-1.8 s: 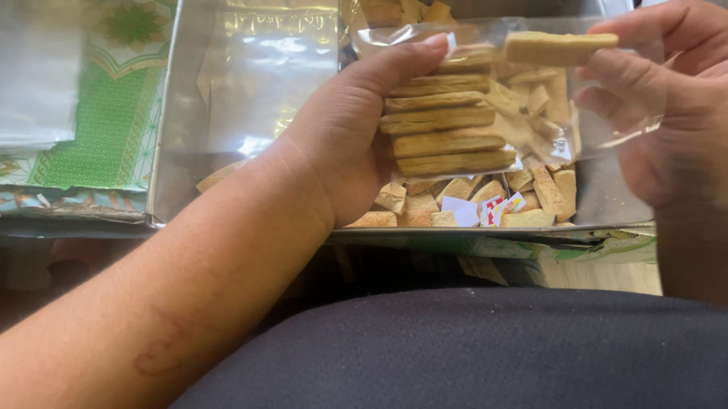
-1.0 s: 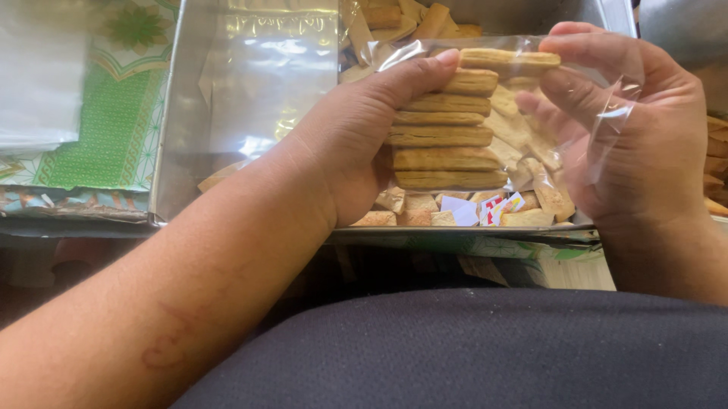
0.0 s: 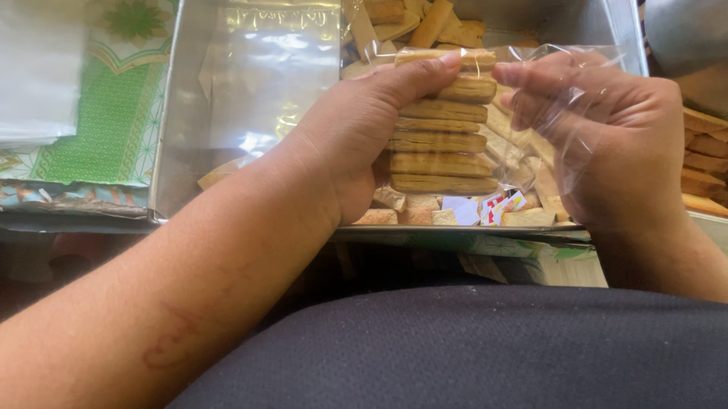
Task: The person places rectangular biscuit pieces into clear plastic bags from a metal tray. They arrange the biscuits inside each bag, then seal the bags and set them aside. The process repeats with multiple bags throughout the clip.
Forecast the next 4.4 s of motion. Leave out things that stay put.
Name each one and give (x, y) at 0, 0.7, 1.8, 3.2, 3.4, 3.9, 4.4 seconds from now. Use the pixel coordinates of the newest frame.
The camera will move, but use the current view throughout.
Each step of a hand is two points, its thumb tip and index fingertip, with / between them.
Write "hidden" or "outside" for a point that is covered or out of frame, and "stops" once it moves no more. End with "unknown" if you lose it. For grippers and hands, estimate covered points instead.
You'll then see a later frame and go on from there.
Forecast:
clear plastic bag of stacked biscuits: (489, 120) (489, 127) (479, 110) (468, 96) (475, 104) (477, 128) (491, 120)
rectangular biscuit: (446, 60) (453, 69) (428, 45) (395, 47) (409, 44) (430, 69) (450, 54)
thin biscuit with pointed end: hidden hidden hidden (560, 78) (542, 77) (520, 111) (531, 99)
left hand: (448, 59)/(457, 78) (470, 66)/(475, 95) (464, 63)/(450, 53) (431, 49)/(448, 57) (447, 55)/(443, 56) (475, 77)/(454, 80) (491, 82)/(482, 74)
right hand: (518, 95)/(514, 71) (513, 98)/(527, 82) (592, 74)/(601, 65) (594, 76)/(582, 66) (571, 81)/(561, 69) (532, 126)/(524, 101) (535, 115)/(536, 109)

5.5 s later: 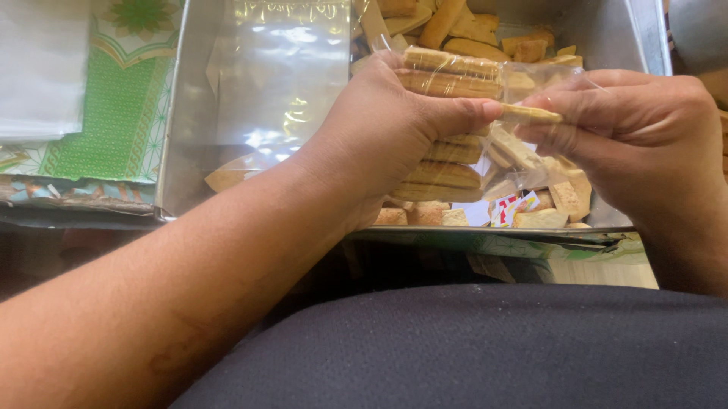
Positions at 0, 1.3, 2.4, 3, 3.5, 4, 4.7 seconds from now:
clear plastic bag of stacked biscuits: (483, 123) (495, 122) (491, 113) (496, 113) (491, 108) (492, 110) (489, 122)
rectangular biscuit: (453, 62) (473, 57) (478, 65) (486, 69) (484, 64) (488, 72) (483, 83)
thin biscuit with pointed end: (510, 111) (503, 101) (484, 109) hidden hidden hidden hidden
left hand: (494, 102)/(488, 88) (479, 98)/(464, 71) (490, 123)/(441, 67) (492, 135)/(450, 67) (498, 132)/(450, 65) (496, 141)/(449, 72) (492, 132)/(434, 51)
right hand: (527, 130)/(532, 103) (527, 121)/(539, 118) (509, 130)/(501, 115) (497, 138)/(497, 120) (515, 138)/(491, 122) (505, 146)/(473, 118) (521, 137)/(502, 128)

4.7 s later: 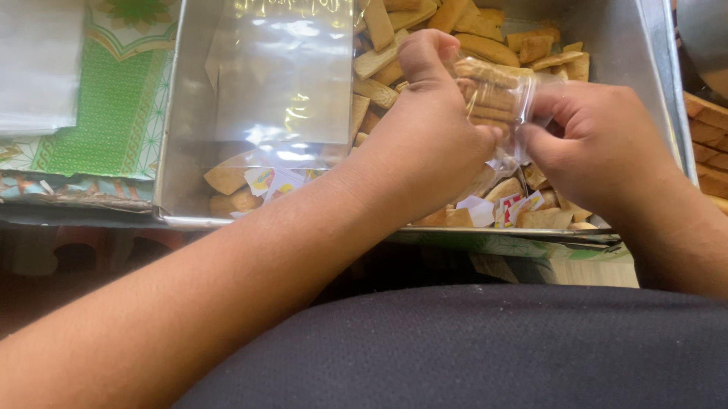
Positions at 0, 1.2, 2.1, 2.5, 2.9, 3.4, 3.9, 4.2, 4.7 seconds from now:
rectangular biscuit: (491, 73) (497, 76) (490, 83) (491, 82) (492, 77) (497, 71) (494, 75) (489, 65) (479, 57)
left hand: (499, 124)/(441, 39) (491, 130)/(458, 50) (490, 138)/(454, 61) (485, 133)/(453, 59) (490, 137)/(453, 60) (483, 125)/(461, 49) (484, 128)/(457, 56) (487, 118)/(449, 51) (491, 108)/(439, 43)
right hand: (528, 130)/(508, 120) (516, 134)/(501, 121) (517, 139)/(503, 129) (515, 141)/(507, 131) (518, 133)/(505, 124) (523, 126)/(510, 124) (512, 130)/(502, 133) (523, 116)/(495, 114) (548, 79)/(540, 91)

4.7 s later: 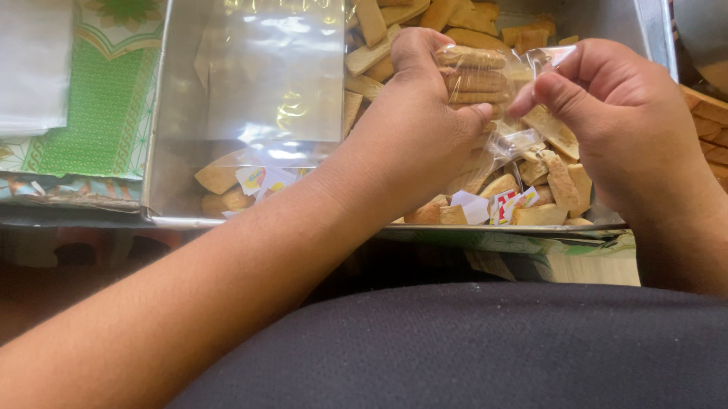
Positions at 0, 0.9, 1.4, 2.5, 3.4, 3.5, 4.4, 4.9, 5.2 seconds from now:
clear plastic bag of stacked biscuits: (491, 107) (511, 98) (511, 98) (513, 69) (519, 65) (508, 58) (473, 114) (473, 101) (481, 87)
rectangular biscuit: (471, 57) (491, 55) (495, 63) hidden hidden hidden (432, 55) (423, 43) (431, 30)
small paper label with yellow logo: hidden hidden hidden hidden hidden hidden hidden (588, 81) (568, 97)
left hand: (484, 108)/(431, 44) (501, 116)/(437, 35) (505, 122)/(468, 68) (479, 71)/(476, 17) (501, 69)/(457, 15) (497, 54)/outside (448, 92)/(406, 58) (437, 88)/(419, 64) (455, 99)/(425, 59)
right hand: (541, 78)/(532, 90) (550, 76)/(576, 72) (556, 65)/(568, 54) (536, 109)/(539, 78) (572, 82)/(561, 86) (599, 61)/(579, 75) (493, 148)/(503, 158) (613, 63)/(598, 57) (599, 73)/(591, 78)

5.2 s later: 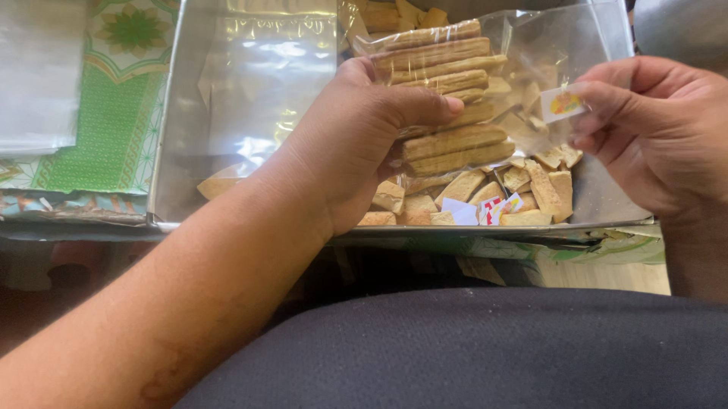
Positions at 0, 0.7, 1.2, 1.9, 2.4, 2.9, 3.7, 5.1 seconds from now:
clear plastic bag of stacked biscuits: (478, 93) (489, 104) (486, 109) (479, 116) (487, 120) (487, 118) (481, 114) hidden
rectangular biscuit: (428, 38) (458, 40) (454, 47) (448, 56) (454, 60) (451, 58) (441, 52) hidden
small paper label with yellow logo: (564, 102) (513, 113) (494, 121) (475, 128) (483, 134) (483, 128) (479, 123) hidden
empty clear plastic bag: (275, 82) (275, 82) (275, 82) (275, 82) (275, 82) (275, 82) (275, 82) (287, 57)
left hand: (452, 105)/(423, 65) (481, 99)/(436, 55) (475, 113)/(415, 56) (446, 92)/(419, 62) (455, 97)/(420, 60) (448, 90)/(430, 66) (447, 85)/(416, 58) (332, 136)/(330, 74)
right hand: (595, 80)/(587, 84) (547, 96)/(487, 70) (540, 109)/(477, 89) (519, 123)/(486, 97) (518, 131)/(493, 109) (532, 120)/(487, 73) (528, 112)/(491, 116) (560, 10)/(536, 4)

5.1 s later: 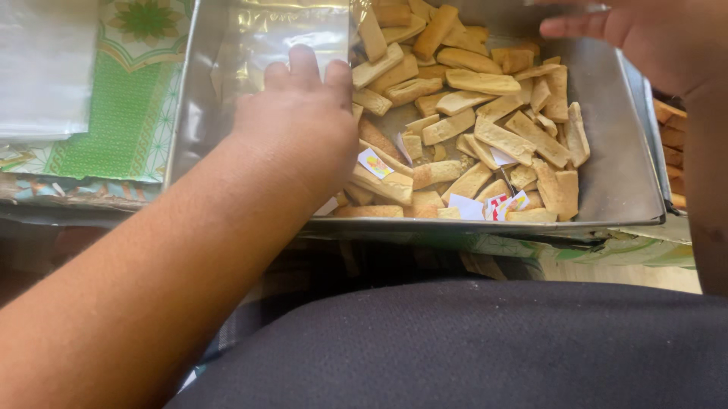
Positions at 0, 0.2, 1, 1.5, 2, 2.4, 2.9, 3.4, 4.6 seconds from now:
empty clear plastic bag: (290, 57) (265, 62) (438, 110) (455, 142) (444, 152) (433, 164) (478, 162) (535, 153) (493, 96)
left hand: (334, 135)/(332, 73) (316, 128)/(323, 65) (467, 124)/(395, 59) (454, 146)/(441, 128) (462, 125)/(453, 79) (452, 121)/(447, 94) (490, 105)/(455, 149) (496, 122)/(512, 137) (473, 39)/(485, 54)
right hand: (564, 11)/(540, 4) (527, 47)/(520, 30) (459, 146)/(456, 105) (492, 140)/(484, 118) (485, 110)/(484, 99) (471, 142)/(474, 120) (589, 47)/(553, 99) (624, 89)/(575, 112) (433, 183)/(416, 45)

